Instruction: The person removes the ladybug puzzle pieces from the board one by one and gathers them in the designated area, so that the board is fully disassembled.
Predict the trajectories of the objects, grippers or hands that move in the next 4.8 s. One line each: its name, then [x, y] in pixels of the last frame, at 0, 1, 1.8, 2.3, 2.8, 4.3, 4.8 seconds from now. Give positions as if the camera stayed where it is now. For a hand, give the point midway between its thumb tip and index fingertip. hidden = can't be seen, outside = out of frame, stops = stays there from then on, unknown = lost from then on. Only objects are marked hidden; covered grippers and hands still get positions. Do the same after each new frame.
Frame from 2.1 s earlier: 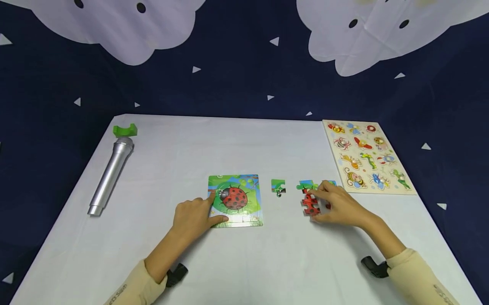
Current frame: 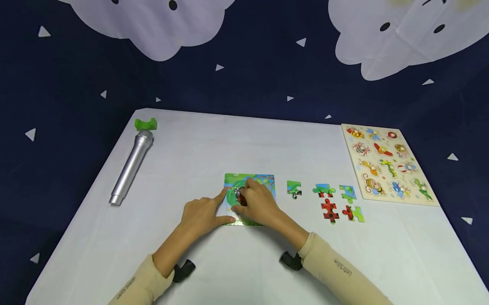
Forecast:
green jigsaw piece with ladybug face: [235, 198] [235, 197] [236, 197] [237, 197] [237, 196] [280, 201] [295, 208]
right hand: [238, 207] [235, 206] [236, 206] [238, 201] [241, 200] [284, 203] [301, 210]

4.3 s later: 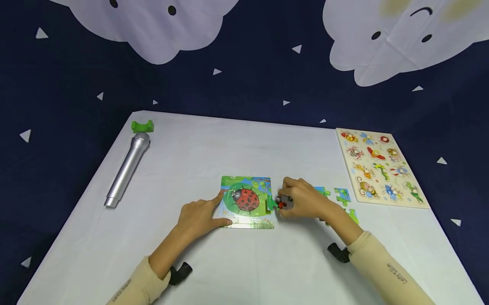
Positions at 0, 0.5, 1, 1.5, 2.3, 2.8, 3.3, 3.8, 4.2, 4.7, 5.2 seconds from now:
green jigsaw piece with ladybug face: [277, 203] [292, 210] [294, 210] hidden hidden [297, 209] stops
lime green and white corner jigsaw piece: [261, 218] [261, 218] [261, 218] [261, 218] [261, 218] [261, 218] [262, 217] [266, 213] [265, 213] [265, 216] [276, 217]
left hand: [228, 208] [228, 208] [228, 208] [232, 208] [243, 218] stops
right hand: [280, 205] [297, 212] [295, 212] [266, 215] [261, 216] [260, 220] [263, 214] [261, 214] [263, 216] [265, 219] [277, 218]

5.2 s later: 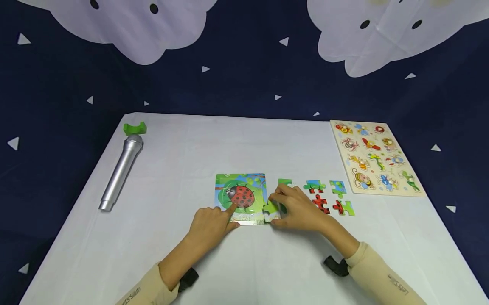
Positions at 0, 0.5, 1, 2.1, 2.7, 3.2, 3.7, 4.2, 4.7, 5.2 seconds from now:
lime green and white corner jigsaw piece: [270, 213] [294, 213] [314, 219] [355, 229] stops
green edge jigsaw piece with ladybug legs: [241, 215] [241, 215] [241, 215] [241, 215] [241, 215] [241, 215] [241, 215] [241, 214] [251, 210] [250, 211]
right hand: [271, 214] [294, 215] [314, 221] [353, 230] [306, 216] [243, 216] [237, 215] [239, 216] [247, 214] [249, 213]

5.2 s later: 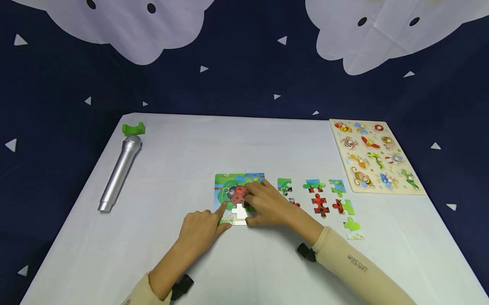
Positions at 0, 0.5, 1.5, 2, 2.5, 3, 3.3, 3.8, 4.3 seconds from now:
green edge jigsaw piece with ladybug legs: [250, 211] [270, 216] [323, 228] [324, 226] [325, 225] [325, 225] [325, 225] [325, 225] hidden
green leaf and grass corner jigsaw piece: [228, 214] [228, 214] [228, 214] [228, 214] [228, 214] [228, 214] [227, 213] [230, 210] [263, 216]
left hand: [229, 216] [229, 215] [229, 215] [229, 216] [218, 214] stops
right hand: [249, 213] [276, 217] [328, 229] [290, 218] [240, 214] [229, 212] [229, 212] [234, 211] [267, 215]

